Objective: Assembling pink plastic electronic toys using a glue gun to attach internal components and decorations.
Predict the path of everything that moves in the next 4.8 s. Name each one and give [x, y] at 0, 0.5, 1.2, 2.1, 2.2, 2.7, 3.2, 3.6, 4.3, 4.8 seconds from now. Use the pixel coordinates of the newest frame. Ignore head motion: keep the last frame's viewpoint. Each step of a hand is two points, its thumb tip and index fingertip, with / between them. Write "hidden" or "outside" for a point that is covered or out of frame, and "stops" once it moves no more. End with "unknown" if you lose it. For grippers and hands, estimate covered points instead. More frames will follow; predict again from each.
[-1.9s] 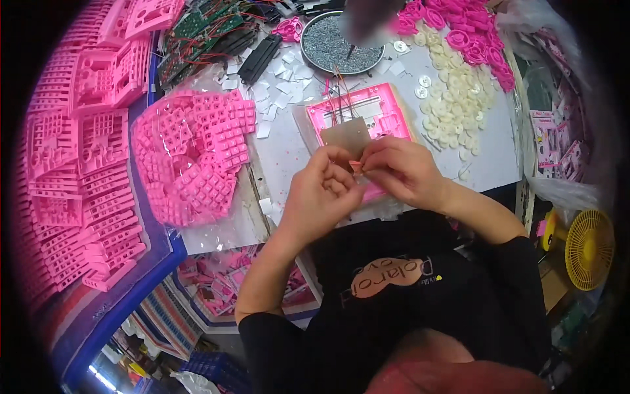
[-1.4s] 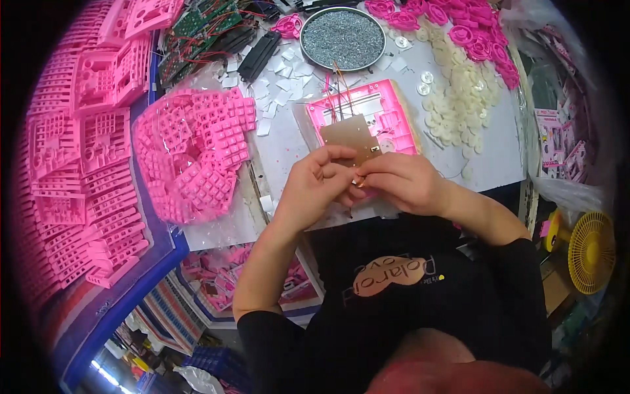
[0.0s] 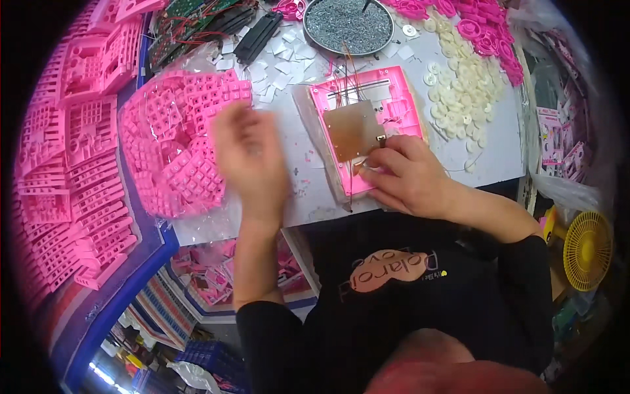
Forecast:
left hand: [273, 115]/[245, 100] [313, 198]/[318, 181] [370, 176]/[370, 165] [376, 201]/[390, 176] [383, 197]/[399, 174] [386, 199]/[406, 171] [384, 196]/[409, 171] [347, 126]/[343, 114] [329, 92]/[322, 87] [345, 109]/[345, 105]
right hand: [378, 193]/[366, 176] [369, 187]/[359, 163] [388, 173]/[379, 160] [410, 180]/[410, 170] [411, 178]/[410, 167] [426, 193]/[415, 176] [345, 99]/[350, 90] [346, 98]/[353, 91] [363, 166]/[339, 161] [356, 77]/[343, 70]

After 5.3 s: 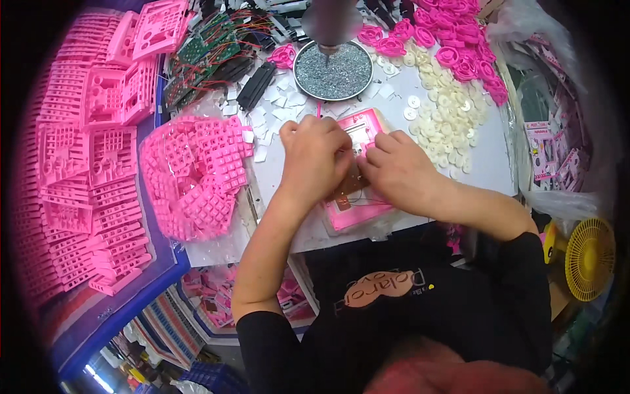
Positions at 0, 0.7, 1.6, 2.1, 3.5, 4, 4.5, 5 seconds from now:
grey and black plastic mechanism: hidden hidden hidden hidden hidden hidden [337, 0] [347, 163]
left hand: [346, 152]/[345, 147] [346, 145]/[339, 142] [348, 142]/[344, 138] [349, 140]/[346, 138] [334, 150]/[330, 149] [321, 159]/[318, 152] [319, 162]/[316, 157] [324, 161]/[322, 158]
right hand: [374, 178]/[368, 166] [372, 160]/[370, 151] [374, 161]/[363, 154] [377, 167]/[369, 157] [342, 146]/[345, 139] [348, 130]/[334, 116] [350, 15]/outside [371, 160]/[350, 132]

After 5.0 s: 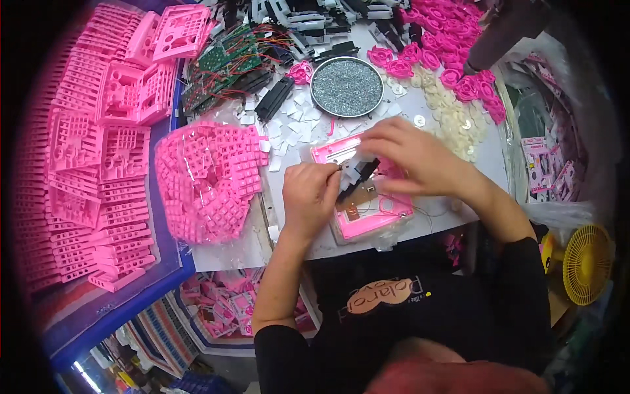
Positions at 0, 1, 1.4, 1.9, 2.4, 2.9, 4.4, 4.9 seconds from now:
electric screwdriver: [508, 32] [508, 32] [508, 32] [508, 32] [455, 33] [488, 170] [438, 164] [468, 149]
grey and black plastic mechanism: [358, 175] [351, 192] [350, 183] [360, 182] [360, 182] [357, 179] [357, 191] [359, 183]
left hand: [336, 173]/[335, 169] [341, 186]/[341, 175] [344, 180]/[339, 175] [351, 93]/[340, 91] [350, 115]/[342, 119] [359, 191]/[359, 188] [359, 203]/[343, 183] [350, 187]/[345, 182]
right hand: [381, 173]/[363, 146] [366, 192]/[357, 179] [367, 202]/[357, 179] [540, 74]/[577, 65] [423, 58]/[393, 17] [375, 210]/[383, 173] [343, 190]/[344, 169] [363, 195]/[365, 155]

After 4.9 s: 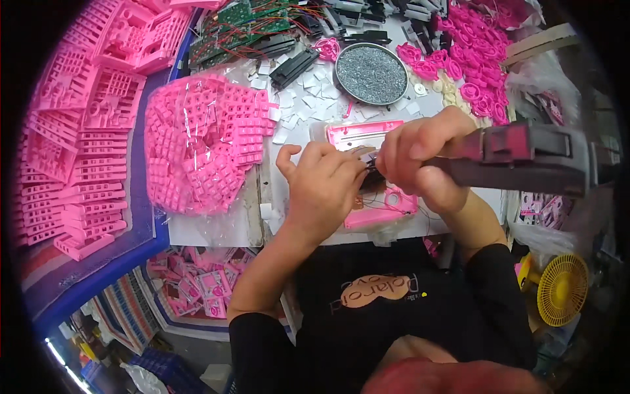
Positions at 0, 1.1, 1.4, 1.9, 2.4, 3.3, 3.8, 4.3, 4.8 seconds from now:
pink toy housing with brown circuit board: [372, 177] [370, 175] [369, 176] [368, 175] [370, 176] [386, 170] [394, 170] [394, 170] [398, 163]
electric screwdriver: [512, 161] [479, 174] [476, 172] [475, 166] [473, 89] [473, 89] [473, 89] [473, 36] [551, 163]
grey and black plastic mechanism: [370, 172] [364, 177] [363, 177] [365, 177] [373, 167] [361, 132] [381, 131] stops
left hand: [361, 174]/[359, 168] [362, 193]/[353, 166] [360, 193]/[353, 166] [358, 191]/[351, 173] [354, 183]/[348, 162] [353, 169]/[349, 143] [365, 86]/[362, 83] [370, 70]/[353, 76] [389, 179]/[391, 173]
right hand: [415, 182]/[419, 141] [377, 178]/[386, 153] [374, 177]/[383, 153] [370, 172]/[379, 155] [386, 198]/[374, 116] [382, 145]/[377, 123] [482, 146]/[496, 89] [431, 40]/[428, 9] [485, 177]/[488, 138]

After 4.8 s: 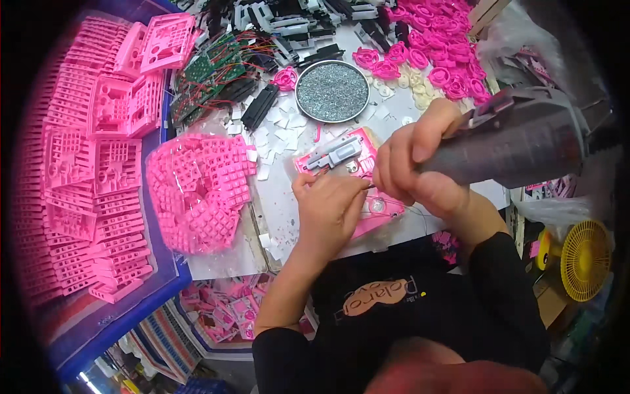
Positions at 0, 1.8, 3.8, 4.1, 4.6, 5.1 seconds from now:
pink toy housing with brown circuit board: [350, 183] hidden [199, 285] [202, 286] [215, 295] [210, 313]
electric screwdriver: [502, 146] [429, 6] stops
grey and black plastic mechanism: [334, 155] hidden hidden hidden hidden [205, 315]
left hand: [364, 193]/[364, 187] [322, 289]/[316, 271] [209, 291]/[210, 281] [212, 294]/[213, 289] [218, 291]/[221, 289] [232, 309]/[230, 307]
right hand: [416, 187]/[424, 138] [417, 155]/[416, 143] unknown

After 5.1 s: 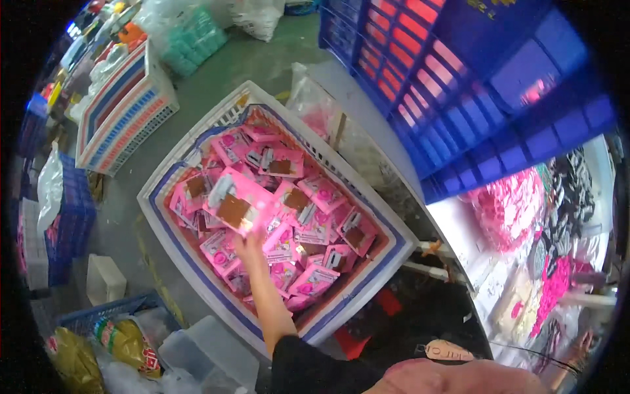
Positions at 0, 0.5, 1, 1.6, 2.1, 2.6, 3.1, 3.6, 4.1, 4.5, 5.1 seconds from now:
pink toy housing with brown circuit board: [237, 202] [502, 327] [514, 302] [506, 290] [510, 286] [509, 286] [509, 286] [510, 287] [523, 292] stops
electric screwdriver: [580, 270] [580, 270] [580, 270] [580, 270] [580, 270] [580, 270] [580, 270] [576, 272] [572, 273] [568, 275] [569, 332]
grey and black plastic mechanism: [220, 192] [524, 312] [530, 284] [522, 272] [530, 273] stops
left hand: [251, 229]/[247, 222] [463, 338]/[470, 330] [500, 320]/[512, 286] [490, 308]/[497, 279] [497, 314]/[511, 302] [497, 314]/[509, 302] [496, 313]/[510, 302] [497, 313]/[510, 303] [530, 244]/[529, 239] [532, 243]/[526, 236] [518, 312]/[521, 310]
right hand: [577, 315]/[580, 308] [519, 345]/[540, 308] [519, 305]/[531, 291] [512, 296]/[523, 276] [510, 305]/[512, 307] [511, 304]/[512, 300] [507, 316]/[515, 303] [511, 311]/[513, 305] [593, 278]/[596, 273] [581, 263]/[582, 253] [568, 326]/[570, 313]

